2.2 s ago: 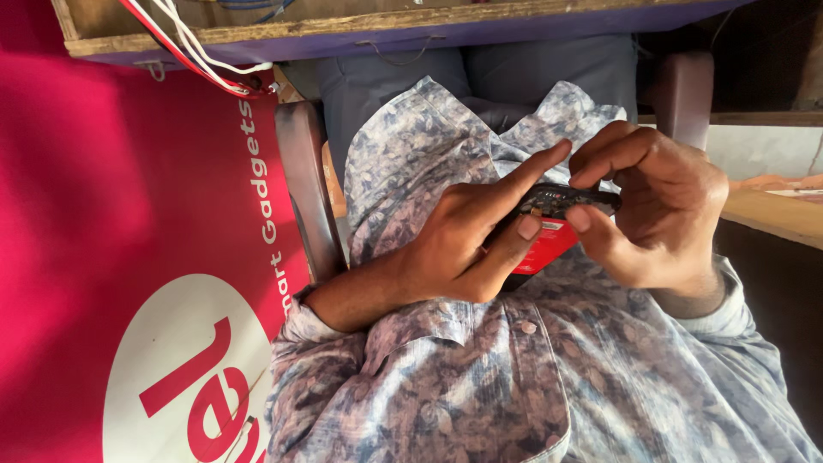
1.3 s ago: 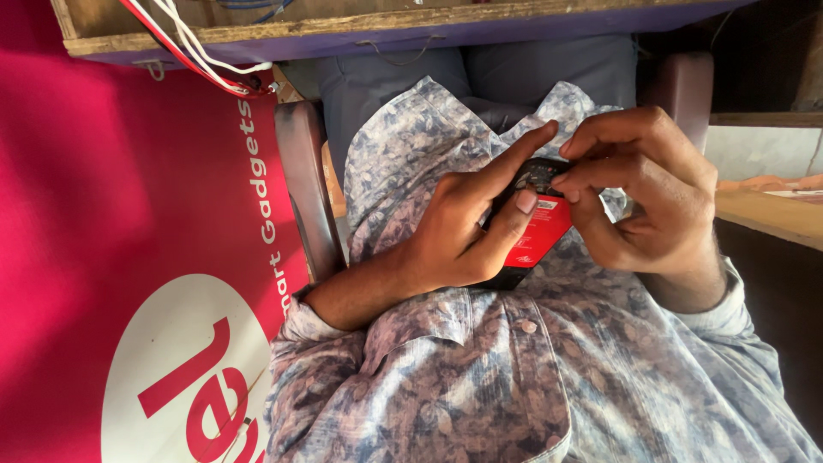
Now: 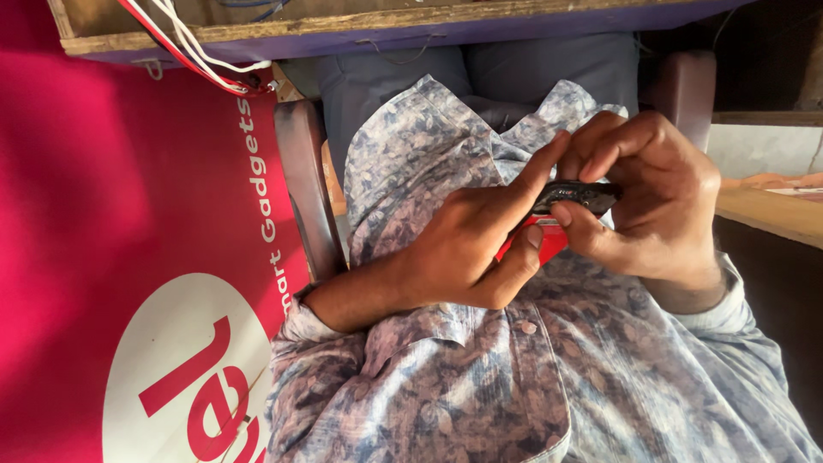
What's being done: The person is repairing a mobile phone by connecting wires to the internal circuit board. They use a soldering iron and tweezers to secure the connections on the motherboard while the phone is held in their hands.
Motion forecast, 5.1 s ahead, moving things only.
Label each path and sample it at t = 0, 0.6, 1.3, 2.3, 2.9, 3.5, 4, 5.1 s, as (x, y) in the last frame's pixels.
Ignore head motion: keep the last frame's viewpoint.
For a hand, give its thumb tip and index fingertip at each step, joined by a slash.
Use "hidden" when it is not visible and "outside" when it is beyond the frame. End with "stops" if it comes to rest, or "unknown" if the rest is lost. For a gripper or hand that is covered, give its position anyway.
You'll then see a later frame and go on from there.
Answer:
opened black phone with red battery: (550, 231) (552, 232) (556, 231) (536, 230) (531, 227) (532, 225) (544, 216) (538, 212)
left hand: (528, 238)/(548, 140) (533, 238)/(555, 145) (540, 225)/(558, 147) (518, 184)/(539, 120) (505, 177)/(529, 124) (507, 184)/(526, 124) (528, 197)/(532, 122) (524, 178)/(533, 111)
right hand: (561, 210)/(595, 170) (564, 200)/(593, 155) (572, 206)/(596, 160) (573, 183)/(586, 148) (611, 177)/(591, 136) (575, 179)/(589, 133) (575, 183)/(584, 155) (565, 169)/(558, 153)

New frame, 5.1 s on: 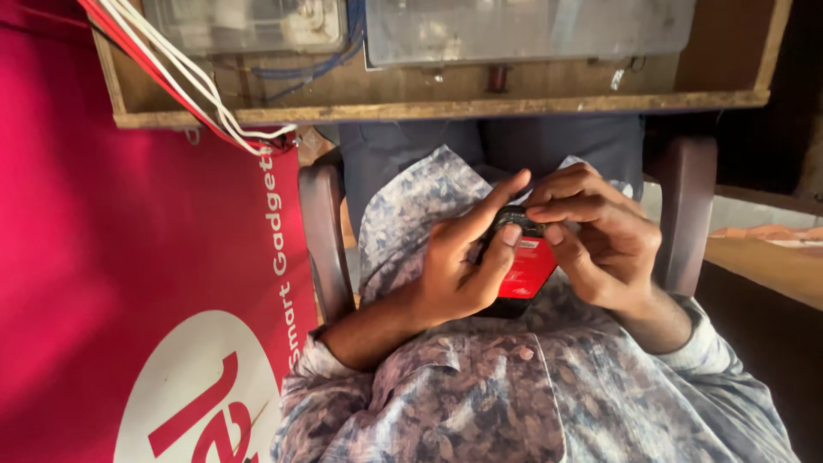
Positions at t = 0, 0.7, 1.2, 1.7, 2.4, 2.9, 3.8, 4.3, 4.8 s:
opened black phone with red battery: (525, 261) (500, 242) (507, 240) (532, 208) (541, 212) (542, 235) (539, 247) (545, 236) (528, 225)
left hand: (512, 231)/(519, 174) (486, 200)/(505, 178) (493, 211)/(499, 156) (513, 226)/(516, 176) (521, 227)/(524, 178) (524, 237)/(531, 202) (534, 256)/(507, 252) (528, 243)/(512, 246) (507, 218)/(496, 176)
right hand: (548, 224)/(541, 212) (527, 207)/(513, 176) (540, 200)/(528, 170) (535, 207)/(541, 212) (526, 225)/(535, 232) (519, 252)/(534, 265) (562, 247)/(628, 250) (561, 236)/(617, 236) (559, 202)/(572, 193)

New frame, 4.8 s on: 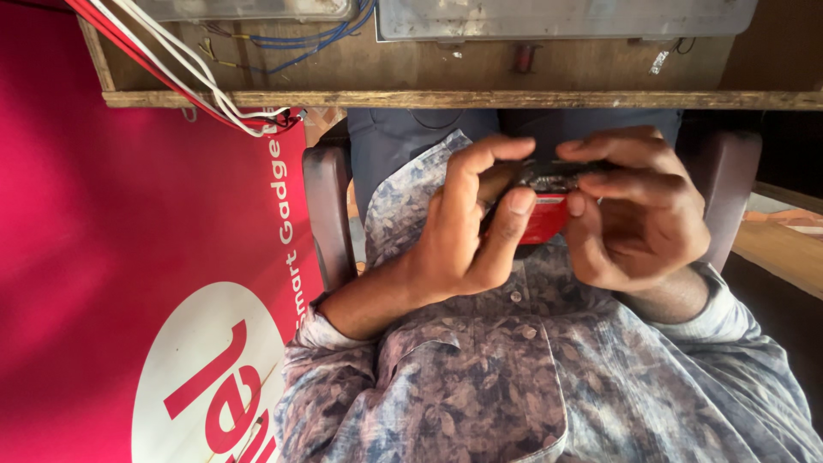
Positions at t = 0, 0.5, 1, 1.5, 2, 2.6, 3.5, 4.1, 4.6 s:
opened black phone with red battery: (545, 208) (532, 213) (533, 206) (373, 197) (263, 183) (281, 207) (269, 205) (369, 237) (253, 171)
white cable with small plug: hidden hidden hidden hidden hidden hidden (308, 72) (415, 95) (311, 92)
bunch of red, white and black cables: (177, 68) (177, 68) (177, 68) (177, 68) (177, 68) (207, 129) (106, 159) (106, 159) (189, 101)
left hand: (523, 200)/(514, 153) (512, 173)/(528, 151) (516, 166)/(527, 140) (318, 155)/(322, 128) (230, 137)/(248, 121) (251, 163)/(275, 159) (228, 167)/(245, 164) (338, 186)/(353, 175) (220, 123)/(228, 106)
right hand: (580, 184)/(596, 175) (566, 182)/(571, 159) (566, 171)/(570, 148) (542, 178)/(549, 128) (453, 199)/(448, 152) (412, 194)/(394, 164) (309, 148)/(287, 133) (426, 163)/(421, 152) (383, 184)/(368, 123)

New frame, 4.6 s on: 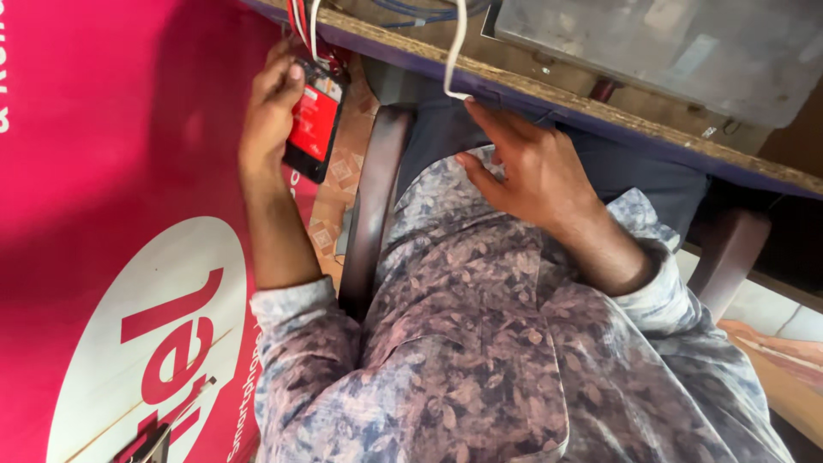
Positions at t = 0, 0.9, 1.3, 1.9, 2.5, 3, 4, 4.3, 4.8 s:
opened black phone with red battery: (312, 121) (389, 198) (443, 189) (424, 199) (464, 212) (471, 201) (480, 187) stops
off-white USB charging cable: hidden (349, 87) (400, 88) (436, 87) (481, 75) (521, 61) (556, 60) (556, 58) (555, 53)
white cable with small plug: (457, 45) (440, 14) stops
bunch of red, white and black cables: (305, 26) (359, 55) (395, 37) (412, 44) (469, 53) stops
left hand: (302, 64)/(313, 52) (337, 176)/(371, 154) (425, 141)/(444, 146) (416, 148)/(415, 151) (472, 182)/(463, 187) (479, 169)/(464, 178) (487, 161)/(447, 185) (484, 162)/(444, 187) (488, 155)/(444, 185)
right hand: (462, 158)/(472, 99) (478, 186)/(463, 114) (508, 161)/(510, 144) (497, 131)/(510, 127) (525, 180)/(522, 134) (541, 168)/(527, 109) (520, 156)/(532, 162) (510, 157)/(523, 163) (506, 155)/(526, 160)

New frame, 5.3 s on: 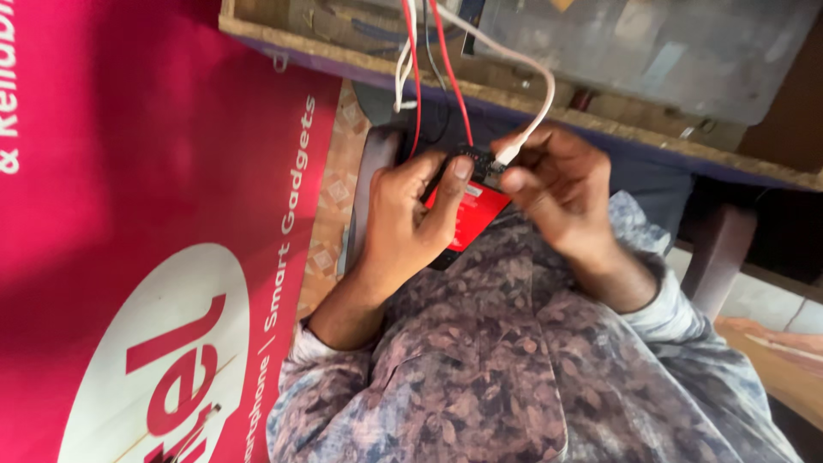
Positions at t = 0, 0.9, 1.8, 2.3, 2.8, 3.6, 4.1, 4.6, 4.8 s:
opened black phone with red battery: (468, 208) (485, 204) (523, 200) (522, 203) (524, 195) (529, 199) (533, 193) stops
off-white USB charging cable: (534, 64) (516, 39) (568, 1) (571, 2) outside (560, 4) outside stops
left hand: (466, 162)/(459, 181) (490, 141)/(476, 177) (510, 174)/(511, 171) (511, 161)/(498, 174) (516, 146)/(500, 169) (528, 151)/(531, 141) (520, 156)/(527, 148) (524, 153)/(526, 145) (522, 145)/(512, 157)
right hand: (507, 173)/(505, 148) (515, 136)/(512, 134) (555, 148)/(568, 133) (611, 151)/(587, 128) (569, 132)/(579, 115) (580, 125)/(583, 116) (584, 134)/(603, 132) (581, 133)/(599, 128) (598, 128)/(595, 105)

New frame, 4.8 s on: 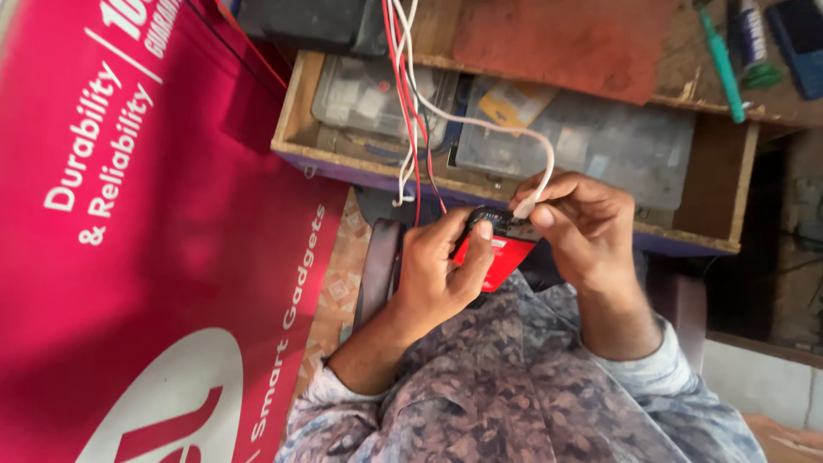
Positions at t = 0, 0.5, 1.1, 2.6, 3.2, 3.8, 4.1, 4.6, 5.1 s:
opened black phone with red battery: (499, 253) (504, 258) (503, 262) (508, 261) (485, 285) (483, 293) (480, 299) (477, 308) (419, 302)
off-white USB charging cable: (508, 129) (503, 127) (505, 140) (512, 140) (510, 153) (491, 155) (490, 154) (487, 169) (496, 179)
left hand: (487, 223)/(482, 232) (489, 222)/(491, 230) (495, 237)/(495, 236) (503, 243)/(501, 238) (488, 235)/(475, 250) (493, 248)/(467, 267) (497, 254)/(473, 268) (499, 265)/(478, 279) (419, 254)/(435, 263)
right hand: (537, 210)/(533, 196) (543, 212)/(528, 188) (542, 214)/(536, 207) (545, 218)/(540, 209) (599, 240)/(612, 205) (545, 273)/(527, 250) (543, 280)/(532, 263) (548, 286)/(538, 276) (584, 206)/(579, 190)

